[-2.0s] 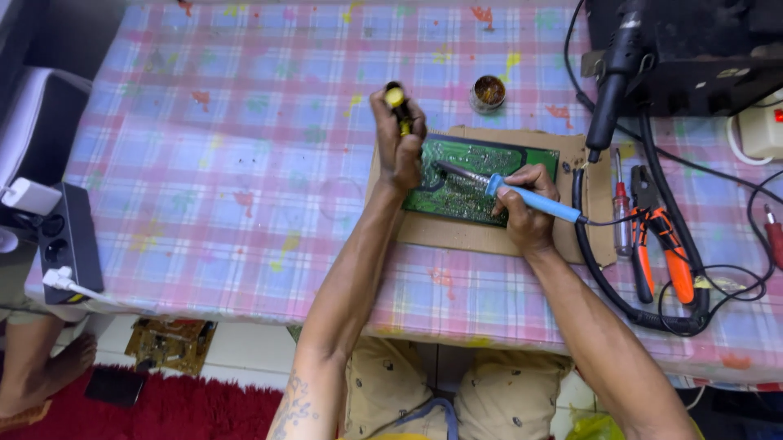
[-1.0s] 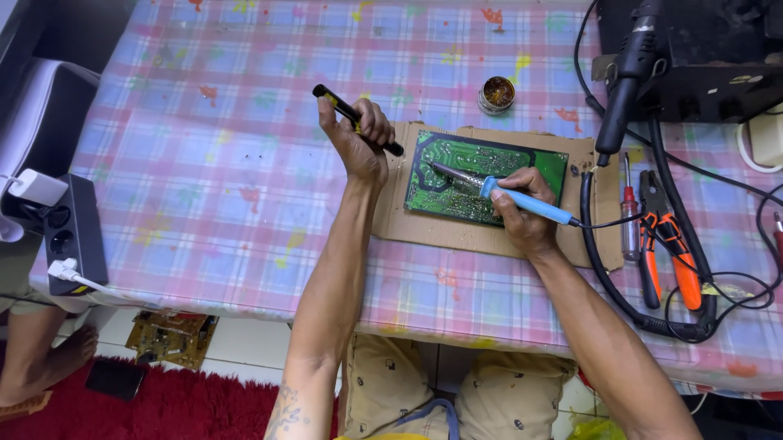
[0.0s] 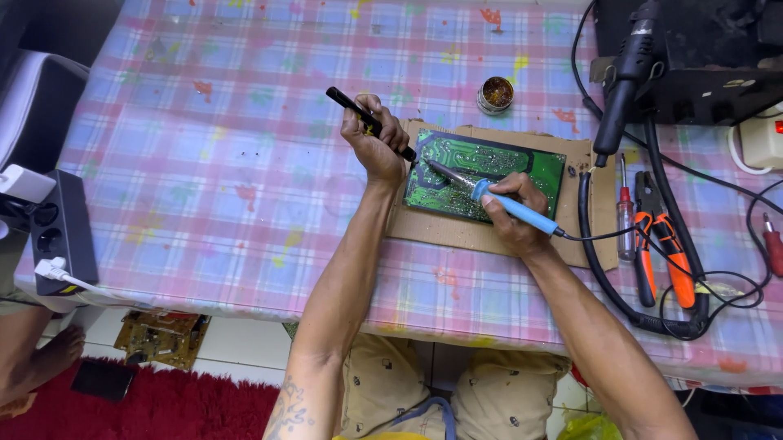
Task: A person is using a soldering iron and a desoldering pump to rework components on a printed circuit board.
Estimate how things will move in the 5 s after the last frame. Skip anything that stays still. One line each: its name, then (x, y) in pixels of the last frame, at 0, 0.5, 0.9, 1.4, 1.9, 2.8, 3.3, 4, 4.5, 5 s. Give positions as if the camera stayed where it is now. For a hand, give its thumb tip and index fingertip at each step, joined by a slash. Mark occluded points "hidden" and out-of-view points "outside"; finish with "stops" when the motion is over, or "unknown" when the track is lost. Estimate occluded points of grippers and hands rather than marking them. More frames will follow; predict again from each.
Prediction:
blue-handled soldering iron: (491, 194) (492, 195) (493, 194) (493, 194) (523, 186) (512, 186) (510, 187) (507, 187) (496, 187) (495, 190)
black and yellow desoldering pump: (371, 123) (371, 125) (374, 124) (388, 125) (365, 129) (364, 120) (357, 125) (376, 118) (370, 120) (375, 126)
left hand: (345, 108)/(375, 108) (344, 111)/(374, 109) (354, 112)/(374, 108) (368, 107)/(389, 107) (325, 151)/(376, 117) (301, 128)/(368, 127) (337, 113)/(348, 103) (333, 124)/(387, 117) (355, 106)/(373, 111) (352, 110)/(373, 104)
right hand: (487, 195)/(495, 191) (488, 194)/(496, 194) (491, 193)/(499, 193) (490, 192)/(498, 192) (526, 181)/(531, 185) (514, 182)/(518, 183) (512, 182)/(517, 182) (509, 183)/(514, 182) (495, 185)/(502, 183) (496, 187)/(505, 187)

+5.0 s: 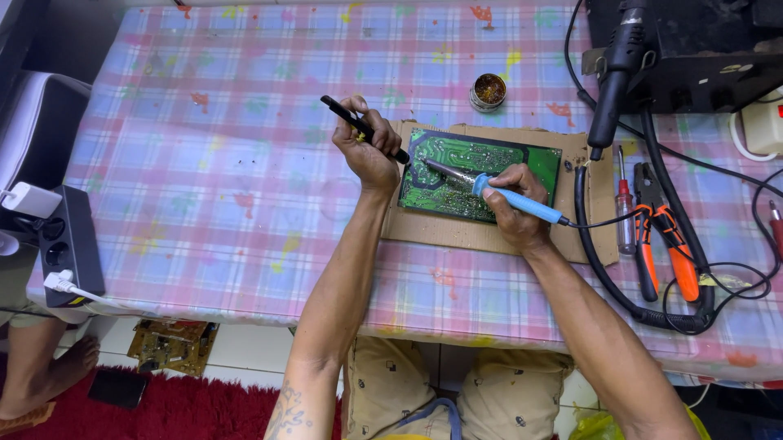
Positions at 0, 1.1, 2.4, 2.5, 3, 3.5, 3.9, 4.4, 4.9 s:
blue-handled soldering iron: (489, 188) (488, 189) (475, 189) (485, 189) (483, 190) (485, 191) (512, 184) (492, 177) (492, 171)
black and yellow desoldering pump: (365, 130) (369, 130) (369, 127) (362, 127) (371, 128) (376, 128) (390, 133) (385, 149) (382, 142)
left hand: (342, 115)/(362, 108) (344, 113)/(367, 110) (338, 113)/(362, 107) (330, 112)/(354, 107) (342, 113)/(365, 110) (349, 113)/(370, 108) (353, 138)/(396, 118) (411, 123)/(406, 132) (399, 119)/(400, 111)
right hand: (490, 186)/(499, 184) (485, 188)/(494, 186) (468, 195)/(475, 190) (481, 187)/(490, 185) (480, 189)/(488, 187) (484, 189)/(492, 188) (514, 180)/(520, 183) (486, 189)/(489, 169) (478, 203)/(476, 172)

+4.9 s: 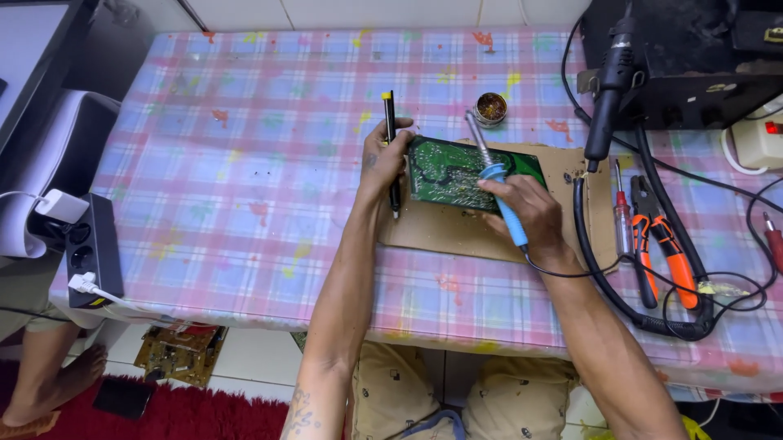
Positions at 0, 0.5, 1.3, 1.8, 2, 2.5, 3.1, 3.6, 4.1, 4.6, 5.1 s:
blue-handled soldering iron: (495, 181) (570, 155) (593, 150) (588, 153) (595, 152) (519, 169) (542, 175) (547, 173) (529, 177) (525, 176) (512, 187)
black and yellow desoldering pump: (393, 154) (411, 154) (425, 154) (425, 155) (425, 155) (418, 162) (416, 163) (411, 164) (400, 170) (407, 125) (391, 128)
green printed circuit board: (478, 176) (503, 155) (515, 153) (511, 152) (512, 154) (492, 167) (497, 179) (493, 185) (483, 199) stops
left hand: (409, 134)/(409, 126) (429, 132)/(437, 126) (458, 144)/(448, 119) (459, 140)/(449, 116) (456, 143)/(446, 119) (434, 132)/(439, 136) (440, 169)/(442, 141) (429, 170)/(437, 139) (415, 135)/(416, 163) (383, 116)/(424, 115) (380, 114)/(407, 124)
right hand: (483, 212)/(481, 182) (529, 171)/(560, 151) (538, 164)/(587, 146) (534, 166)/(581, 148) (529, 166)/(587, 145) (479, 210)/(505, 170) (518, 201)/(526, 176) (535, 194)/(531, 173) (528, 188)/(537, 165) (525, 186)/(531, 164) (510, 197)/(512, 177)

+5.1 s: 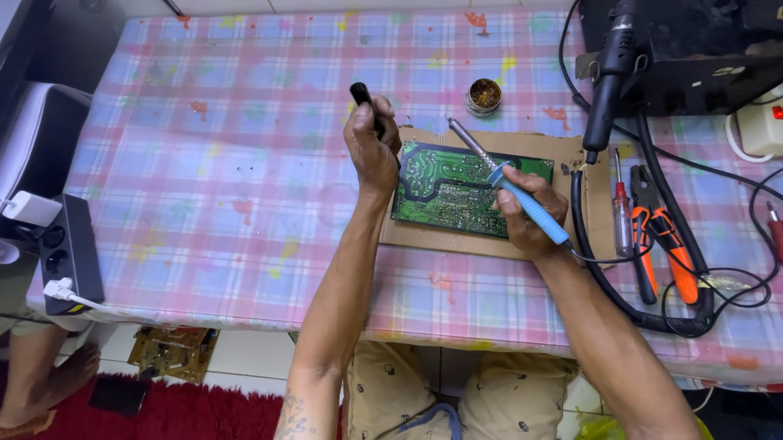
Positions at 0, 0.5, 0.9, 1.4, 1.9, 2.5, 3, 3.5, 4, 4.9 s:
blue-handled soldering iron: (504, 180) (491, 193) (491, 194) (489, 196) (487, 201) (487, 200) (486, 199) (486, 199) (505, 193) (489, 195)
black and yellow desoldering pump: (374, 120) (357, 120) (364, 108) (361, 127) (369, 124) (380, 129) (390, 127) (391, 128) (410, 131) (374, 136)
left hand: (362, 105)/(391, 115) (342, 105)/(357, 104) (362, 108)/(369, 92) (347, 123)/(376, 143) (363, 112)/(365, 105) (370, 113)/(378, 109) (377, 113)/(389, 107) (377, 116)/(387, 106) (388, 133)/(419, 118) (367, 142)/(391, 146)
right hand: (502, 191)/(505, 169) (492, 194)/(486, 181) (493, 191)/(485, 179) (490, 196)/(484, 181) (488, 199)/(480, 187) (486, 198)/(478, 188) (485, 198)/(479, 187) (485, 198)/(479, 187) (509, 192)/(502, 181) (489, 194)/(483, 181)

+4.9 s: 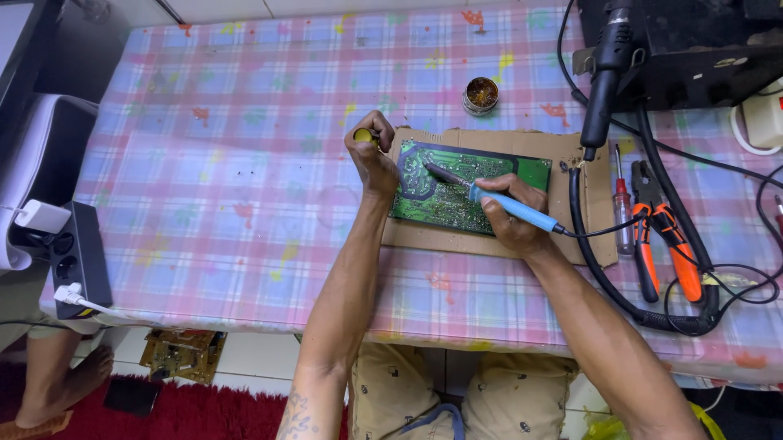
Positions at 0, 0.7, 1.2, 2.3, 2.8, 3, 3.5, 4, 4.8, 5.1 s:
blue-handled soldering iron: (485, 196) (484, 198) (480, 198) (484, 197) (481, 199) (482, 196) (481, 198) (500, 194) (498, 188) (490, 193)
black and yellow desoldering pump: (367, 139) (382, 128) (373, 126) (377, 130) (379, 130) (379, 130) (386, 130) (386, 138) (389, 145) (386, 124)
left hand: (359, 146)/(385, 148) (371, 116)/(390, 127) (356, 113)/(381, 124) (362, 118)/(386, 130) (364, 120)/(386, 128) (363, 118)/(386, 128) (369, 117)/(392, 128) (356, 136)/(402, 138) (411, 145)/(403, 152) (387, 108)/(397, 132)
right hand: (485, 194)/(478, 182) (481, 196)/(474, 187) (477, 197)/(469, 186) (483, 194)/(475, 185) (478, 196)/(469, 186) (480, 193)/(472, 183) (478, 193)/(471, 183) (502, 189)/(494, 179) (499, 188)/(494, 176) (489, 192)/(482, 181)

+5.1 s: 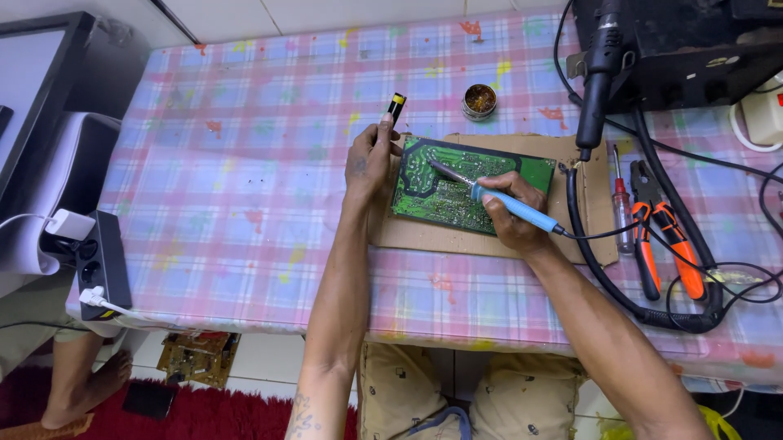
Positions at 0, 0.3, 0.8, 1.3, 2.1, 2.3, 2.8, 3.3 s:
blue-handled soldering iron: (487, 193) (486, 193) (482, 193) (482, 195) (481, 196) (495, 195) (511, 170) (518, 154)
black and yellow desoldering pump: (387, 131) (357, 121) (366, 134) (391, 116) (405, 120) (407, 126) (361, 149) (384, 157)
left hand: (386, 115)/(398, 138) (367, 103)/(374, 130) (353, 127)/(383, 149) (385, 104)/(391, 98) (390, 102)/(407, 99) (386, 118)/(417, 105) (354, 123)/(346, 119) (414, 150)/(398, 147)
right hand: (486, 193)/(479, 182) (486, 192)/(478, 180) (482, 191)/(474, 180) (480, 194)/(473, 183) (478, 193)/(472, 184) (494, 192)/(489, 182) (510, 174)/(511, 158) (498, 168)/(499, 146)

